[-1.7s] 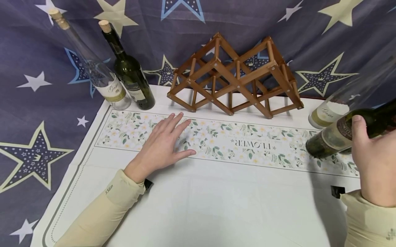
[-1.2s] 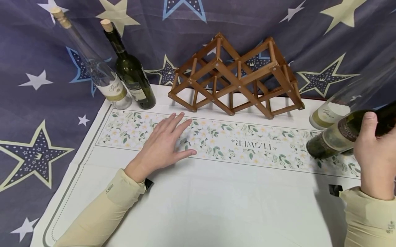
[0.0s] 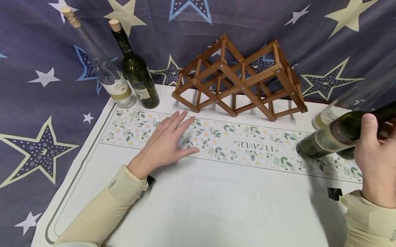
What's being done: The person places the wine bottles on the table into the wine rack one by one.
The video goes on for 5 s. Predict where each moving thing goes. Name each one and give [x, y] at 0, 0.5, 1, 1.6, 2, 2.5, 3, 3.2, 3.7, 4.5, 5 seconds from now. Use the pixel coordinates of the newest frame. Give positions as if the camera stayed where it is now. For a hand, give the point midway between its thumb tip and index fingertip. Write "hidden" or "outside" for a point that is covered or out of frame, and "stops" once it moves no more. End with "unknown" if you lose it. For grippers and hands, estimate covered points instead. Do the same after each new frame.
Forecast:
green wine bottle with cream and brown label: [338, 132] [315, 125] [290, 124] [273, 123] [262, 124] [253, 126] [250, 128] [249, 127] [243, 124] [238, 125] [239, 129]
left hand: [191, 133] [199, 129] [210, 129] [223, 131] [227, 132] [227, 132] [225, 132] [224, 131] [218, 128] [212, 127] [212, 130]
right hand: [367, 111] [336, 104] [310, 102] [295, 105] [285, 108] [272, 113] [270, 114] [269, 114] [263, 115] [258, 130] [257, 129]

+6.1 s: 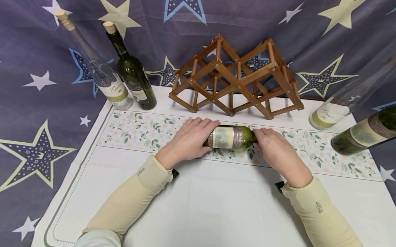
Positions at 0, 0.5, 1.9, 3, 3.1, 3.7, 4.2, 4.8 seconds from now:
green wine bottle with cream and brown label: [238, 137] [239, 138] [272, 140] [303, 139] [305, 139] [310, 136] [306, 133] [301, 132]
left hand: [211, 136] [211, 135] [198, 128] [185, 132] [185, 133] [183, 135] [183, 137] unknown
right hand: [250, 138] [250, 138] [285, 148] [315, 152] [317, 152] [322, 152] [315, 151] [309, 151]

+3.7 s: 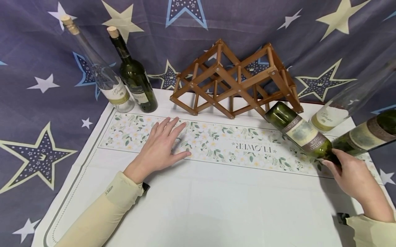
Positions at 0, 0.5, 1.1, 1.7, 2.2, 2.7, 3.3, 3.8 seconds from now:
green wine bottle with cream and brown label: [310, 139] [306, 137] [301, 135] [295, 133] [292, 132] [286, 128] [281, 121] [280, 116]
right hand: [322, 155] [315, 154] [309, 154] [300, 155] [296, 155] [287, 154] [279, 146] [275, 139]

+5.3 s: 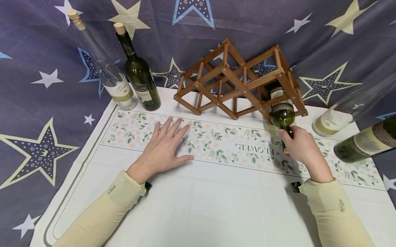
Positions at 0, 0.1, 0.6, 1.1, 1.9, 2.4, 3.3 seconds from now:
right hand: [275, 132] [275, 132] [276, 130] [280, 126] [292, 127] [311, 125] [363, 124]

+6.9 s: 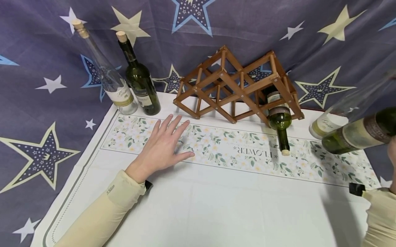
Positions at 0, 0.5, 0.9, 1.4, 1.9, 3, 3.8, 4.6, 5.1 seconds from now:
green wine bottle with cream and brown label: hidden hidden hidden [333, 113] [311, 113] [264, 121] [249, 127] [243, 127] [240, 124]
left hand: [187, 137] [190, 133] [194, 130] [199, 127] [208, 126] [219, 129] [221, 131] [218, 131] [213, 127]

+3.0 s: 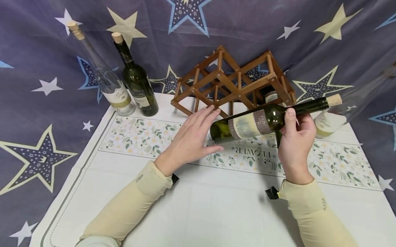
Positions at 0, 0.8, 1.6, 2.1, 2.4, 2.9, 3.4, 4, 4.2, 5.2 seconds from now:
green wine bottle with cream and brown label: [262, 121] [246, 127] [241, 127] [237, 124] [235, 121] [233, 123] [234, 127] [235, 131] [235, 132] [240, 132]
left hand: [216, 130] [218, 132] [215, 131] [211, 128] [208, 125] [206, 126] [207, 128] [207, 131] stops
right hand: [282, 106] [264, 114] [258, 114] [253, 117] [251, 122] [256, 119] [252, 123] [250, 127] [250, 129] [255, 131]

